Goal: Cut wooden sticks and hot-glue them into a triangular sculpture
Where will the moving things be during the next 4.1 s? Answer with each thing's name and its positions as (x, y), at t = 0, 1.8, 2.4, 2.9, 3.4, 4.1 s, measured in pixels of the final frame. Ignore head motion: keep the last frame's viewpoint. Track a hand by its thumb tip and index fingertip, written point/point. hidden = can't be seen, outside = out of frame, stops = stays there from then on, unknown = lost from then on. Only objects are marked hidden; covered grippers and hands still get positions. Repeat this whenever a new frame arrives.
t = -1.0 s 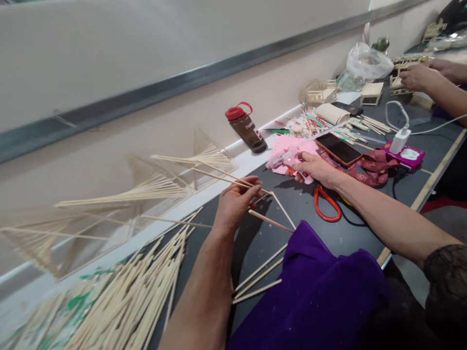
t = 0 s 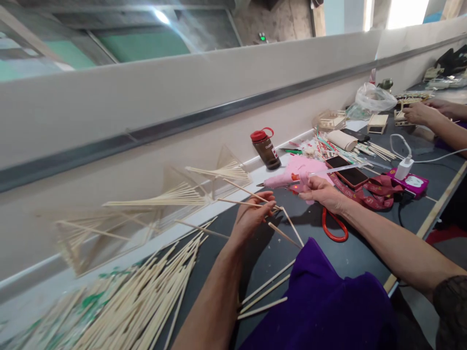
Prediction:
pink hot glue gun: (293, 181) (272, 128) (268, 176) (265, 185) stops
left hand: (279, 201)/(273, 195) (272, 189)/(269, 182) (265, 183)/(267, 178) (255, 183)/(267, 182) (257, 184)/(265, 185) (259, 186)/(263, 188)
right hand: (296, 197)/(305, 191) (267, 137)/(266, 139) (261, 186)/(268, 179) (257, 200)/(265, 190) (276, 180)/(285, 177) (279, 182)/(286, 184)

